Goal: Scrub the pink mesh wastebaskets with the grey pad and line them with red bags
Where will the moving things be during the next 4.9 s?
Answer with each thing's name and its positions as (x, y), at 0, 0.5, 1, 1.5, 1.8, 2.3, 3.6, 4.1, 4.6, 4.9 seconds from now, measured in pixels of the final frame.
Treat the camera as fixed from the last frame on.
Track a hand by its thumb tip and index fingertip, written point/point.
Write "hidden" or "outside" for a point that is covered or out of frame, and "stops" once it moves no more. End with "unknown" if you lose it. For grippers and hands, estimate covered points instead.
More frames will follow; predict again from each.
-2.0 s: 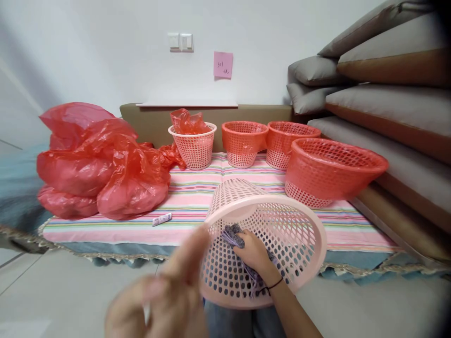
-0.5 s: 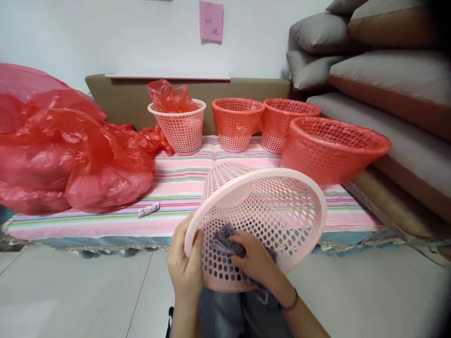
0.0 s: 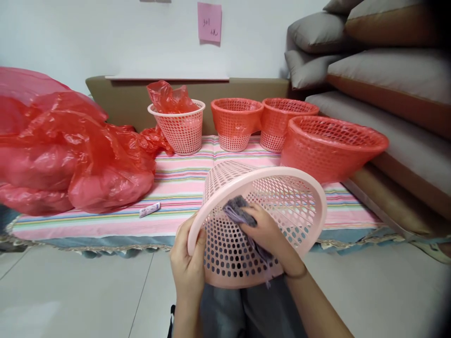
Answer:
pink mesh wastebasket: (254, 222) (253, 220) (252, 218) (247, 216) (246, 219) (247, 220) (241, 222) (245, 222) (250, 224) (251, 224)
grey scrubbing pad with purple trim: (244, 218) (228, 208) (240, 203) (221, 229) (232, 263) (246, 280) (233, 263) (236, 264) stops
left hand: (203, 229)/(202, 217) (202, 228)/(200, 217) (197, 230)/(194, 219) (207, 230)/(203, 217) (202, 230)/(198, 217) (198, 232)/(196, 222) (180, 230)/(174, 218) (185, 230)/(179, 218) (165, 236)/(165, 224) (164, 233)/(152, 227)
right hand: (242, 221)/(233, 212) (224, 213)/(222, 204) (237, 204)/(238, 203) (214, 222)/(214, 220) (238, 285)/(226, 260) (256, 302)/(237, 277) (240, 278)/(230, 263) (241, 281)/(230, 265) stops

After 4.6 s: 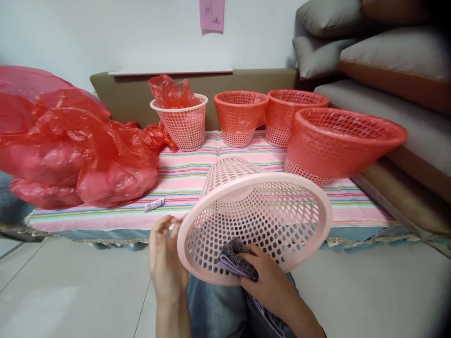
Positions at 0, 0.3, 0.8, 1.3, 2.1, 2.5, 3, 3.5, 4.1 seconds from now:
grey scrubbing pad with purple trim: (240, 261) (239, 261) (239, 262) (239, 262) (239, 263) (238, 263) (235, 212) (230, 207) hidden
left hand: (165, 231)/(166, 219) (166, 228)/(154, 223) (169, 232)/(156, 229) (171, 228)/(161, 228) (167, 234)/(165, 240) (167, 231)/(172, 235) (165, 236)/(179, 251) (171, 232)/(176, 237) (228, 248)/(207, 222)
right hand: (245, 278)/(232, 261) (245, 278)/(233, 263) (245, 277)/(231, 262) (245, 277)/(229, 263) (244, 276)/(230, 263) (243, 276)/(229, 264) (233, 213)/(230, 208) (226, 209)/(227, 202) unknown

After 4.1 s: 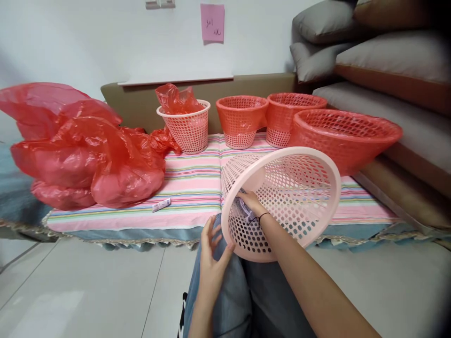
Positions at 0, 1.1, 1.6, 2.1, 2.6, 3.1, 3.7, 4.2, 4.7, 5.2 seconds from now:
pink mesh wastebasket: hidden (253, 214) (252, 216) (251, 216) (251, 217) (252, 216) (264, 214) (262, 213) (260, 210) (257, 214)
grey scrubbing pad with purple trim: hidden (245, 238) (245, 238) (243, 239) (242, 238) (250, 234) (243, 199) (237, 222) (264, 252) (248, 245)

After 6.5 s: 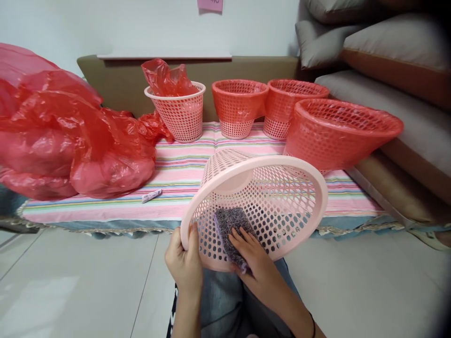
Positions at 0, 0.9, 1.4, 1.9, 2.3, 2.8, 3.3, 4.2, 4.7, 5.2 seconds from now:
grey scrubbing pad with purple trim: (234, 235) (247, 230) (248, 241) (248, 242) (252, 234) (258, 244) (262, 266) (234, 200) (232, 237) (244, 195)
left hand: (195, 224)/(195, 243) (222, 242)/(225, 235) (235, 229)/(237, 245) (235, 229)/(236, 245) (245, 237)/(253, 228) (253, 242)/(239, 209) (240, 241)/(233, 225) (200, 229)/(186, 214) (199, 228)/(187, 217) (203, 227)/(188, 212)
right hand: (234, 263)/(226, 235) (272, 228)/(261, 216) (259, 275)/(246, 231) (264, 244)/(253, 228) (243, 267)/(245, 232) (269, 245)/(259, 233) (287, 252)/(272, 240) (243, 215)/(232, 196) (244, 260)/(223, 243) (243, 204)/(235, 185)

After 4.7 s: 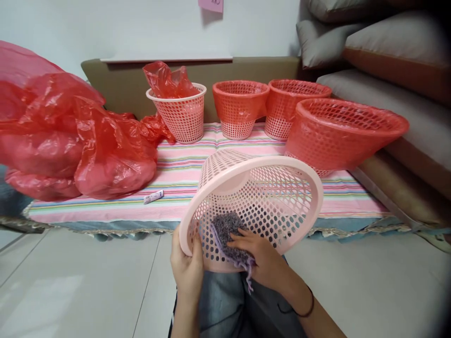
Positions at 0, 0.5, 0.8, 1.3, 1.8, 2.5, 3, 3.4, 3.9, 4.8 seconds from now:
grey scrubbing pad with purple trim: (233, 238) (244, 196) (228, 200) (229, 202) (231, 207) (230, 208) (228, 205) (227, 204) (230, 209) (227, 202)
right hand: (246, 262)/(224, 245) (244, 205)/(236, 186) (231, 214)/(222, 205) (219, 202)/(223, 195) (226, 199)/(220, 192) (224, 203)/(217, 198) (215, 207)/(214, 193) (216, 204)/(220, 190) (229, 195)/(231, 188) (220, 206)/(224, 202)

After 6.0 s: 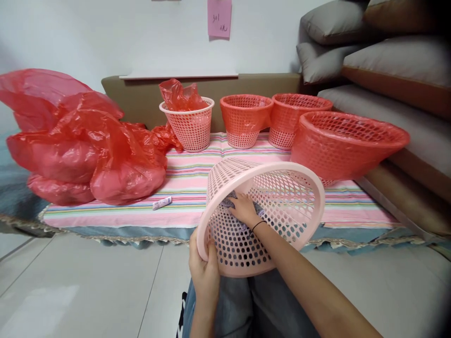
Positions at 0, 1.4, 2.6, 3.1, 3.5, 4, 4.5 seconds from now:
grey scrubbing pad with purple trim: (241, 207) (236, 210) (245, 246) (260, 291) (246, 215) (240, 212) (240, 233)
right hand: (230, 207)/(227, 200) (228, 208)/(230, 200) (248, 260)/(234, 239) (277, 306)/(240, 283) (239, 209)/(234, 198) (228, 213)/(224, 198) (233, 224)/(221, 212)

